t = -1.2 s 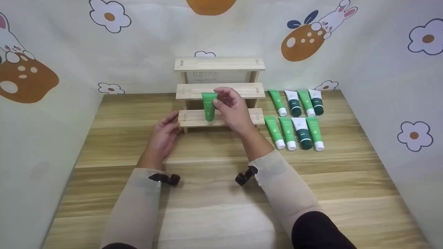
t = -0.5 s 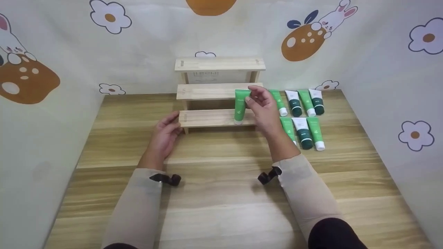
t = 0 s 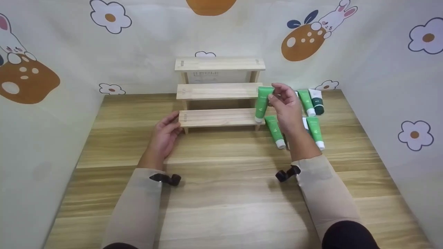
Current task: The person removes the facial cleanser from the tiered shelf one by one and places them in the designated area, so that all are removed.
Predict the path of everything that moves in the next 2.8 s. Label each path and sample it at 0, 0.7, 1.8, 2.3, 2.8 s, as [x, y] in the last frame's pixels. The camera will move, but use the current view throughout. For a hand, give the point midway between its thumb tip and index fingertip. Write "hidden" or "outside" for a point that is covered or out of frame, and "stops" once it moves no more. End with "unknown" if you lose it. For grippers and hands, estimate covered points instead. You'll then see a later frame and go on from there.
light green facial cleanser tube: [262, 104] [310, 102] [335, 119] [331, 124] [329, 129]
right hand: [268, 92] [318, 91] [342, 104] [336, 107] [330, 112]

